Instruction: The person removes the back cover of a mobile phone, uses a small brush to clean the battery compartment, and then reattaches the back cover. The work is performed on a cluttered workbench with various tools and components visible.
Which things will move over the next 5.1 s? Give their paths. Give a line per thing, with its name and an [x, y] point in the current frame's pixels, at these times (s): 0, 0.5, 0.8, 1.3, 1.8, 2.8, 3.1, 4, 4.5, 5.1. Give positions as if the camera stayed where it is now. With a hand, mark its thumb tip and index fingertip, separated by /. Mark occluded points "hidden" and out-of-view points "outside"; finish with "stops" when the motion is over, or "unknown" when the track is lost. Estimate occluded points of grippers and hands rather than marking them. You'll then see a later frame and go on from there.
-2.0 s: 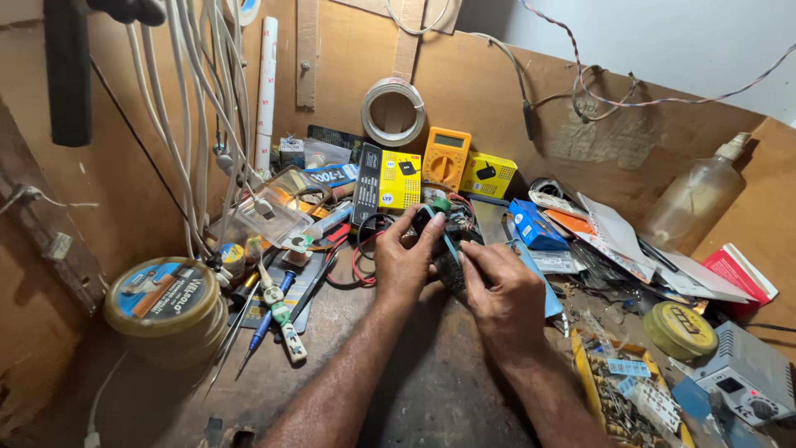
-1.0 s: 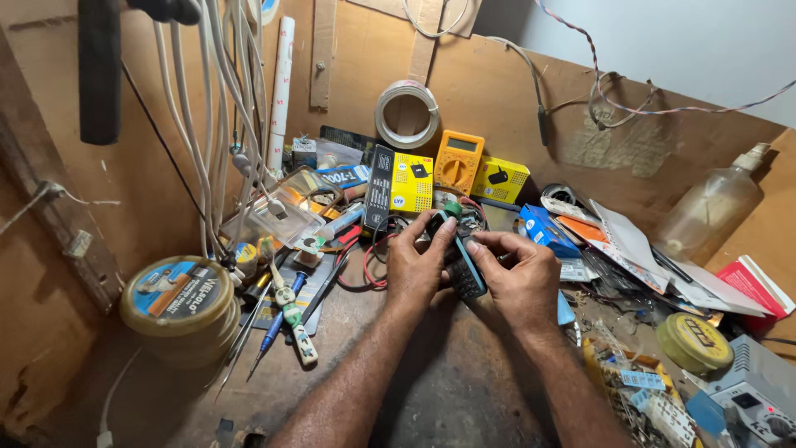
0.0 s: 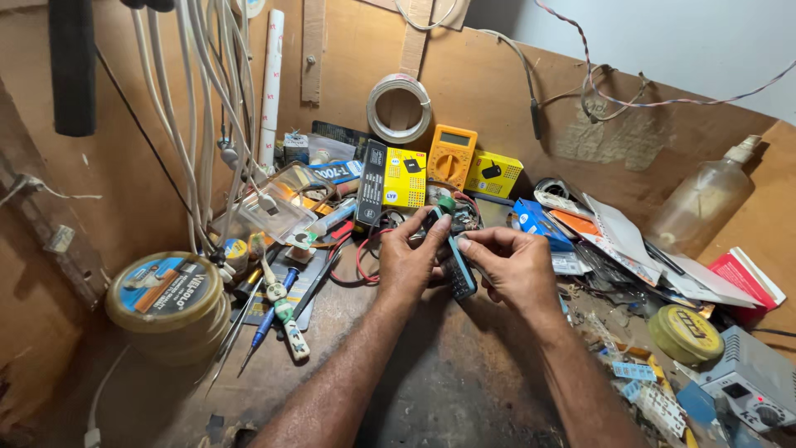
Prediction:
left hand: [446, 218]/[445, 209] [451, 227]/[447, 211] [470, 269]/[448, 209] [469, 264]/[437, 204] [478, 268]/[438, 203] [479, 276]/[458, 211] [480, 273]/[453, 208] [487, 278]/[450, 207] [486, 279]/[451, 207] [481, 275]/[452, 211]
right hand: [463, 241]/[461, 239] [463, 244]/[466, 233] [468, 241]/[470, 238] [461, 239]/[463, 228] [477, 223]/[481, 218] [468, 222]/[473, 217] [469, 223]/[473, 217] [473, 213]/[479, 207] [472, 213]/[478, 207] [465, 214]/[468, 206]

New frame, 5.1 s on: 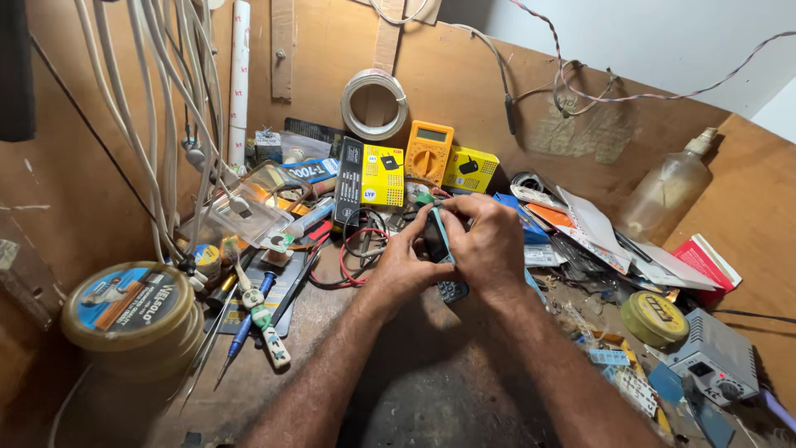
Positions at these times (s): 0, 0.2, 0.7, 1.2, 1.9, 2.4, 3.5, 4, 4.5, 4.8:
black and light-blue keypad phone: [440, 249] [439, 248] [429, 230] [425, 230] [424, 232] [424, 232] [415, 233] [408, 229] stops
thin metal pry tool with yellow band: hidden hidden [475, 246] [471, 252] [469, 259] [467, 256] [485, 294] [464, 266] stops
left hand: [461, 270]/[431, 207] [463, 272]/[433, 205] [446, 236]/[415, 196] [438, 232]/[393, 202] [438, 235]/[407, 198] [437, 235]/[406, 203] [417, 221]/[417, 201] [406, 215]/[415, 211] stops
right hand: [444, 210]/[447, 202] [443, 212]/[447, 203] [479, 248]/[481, 234] [465, 255]/[469, 237] [461, 261]/[462, 243] [458, 258]/[459, 244] [481, 252]/[484, 241] [461, 263]/[463, 249] [456, 265]/[459, 251] [452, 267]/[457, 251]

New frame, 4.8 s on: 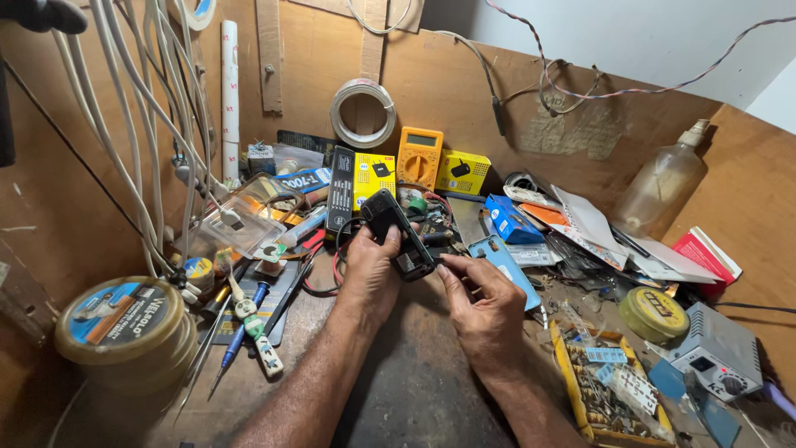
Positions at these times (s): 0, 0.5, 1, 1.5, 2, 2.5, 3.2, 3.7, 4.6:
black and light-blue keypad phone: [398, 235] [398, 238] [405, 240] [400, 248] [399, 250] [403, 250] [402, 250] [403, 250] [408, 251]
left hand: [396, 224]/[401, 216] [399, 226]/[399, 218] [409, 226]/[406, 211] [411, 217]/[382, 208] [408, 222]/[379, 208] [405, 227]/[385, 207] [403, 225]/[387, 208] [408, 225]/[393, 211] [411, 225]/[395, 213]

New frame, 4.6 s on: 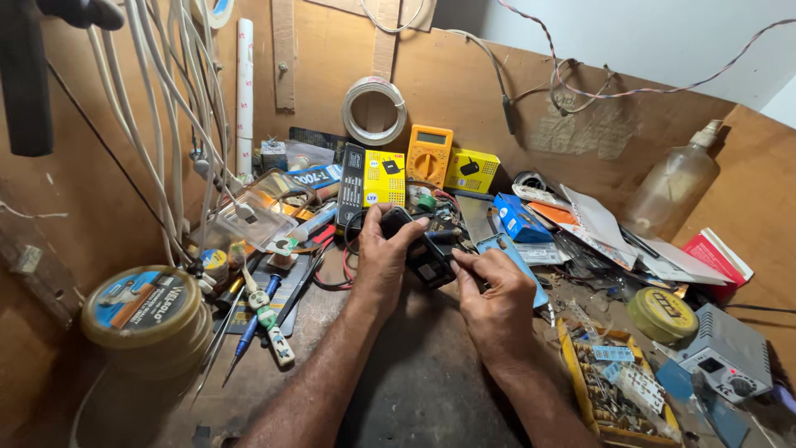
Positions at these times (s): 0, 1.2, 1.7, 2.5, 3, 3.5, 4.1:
black and light-blue keypad phone: [418, 248] [420, 249] [422, 250] [422, 249] [421, 254] [431, 240] [441, 236]
thin metal pry tool with yellow band: [465, 266] [464, 266] [468, 270] [458, 286] [462, 286] [467, 286] hidden
left hand: [421, 222]/[405, 210] [412, 211]/[407, 213] [433, 230]/[408, 212] [401, 210]/[424, 214] [406, 215]/[431, 219] [434, 224]/[447, 224] [419, 223]/[442, 205]
right hand: [454, 265]/[454, 248] [453, 262]/[454, 247] [457, 266]/[457, 249] [458, 270]/[465, 262] [442, 273]/[441, 253] [453, 270]/[452, 251] [456, 264]/[458, 247]

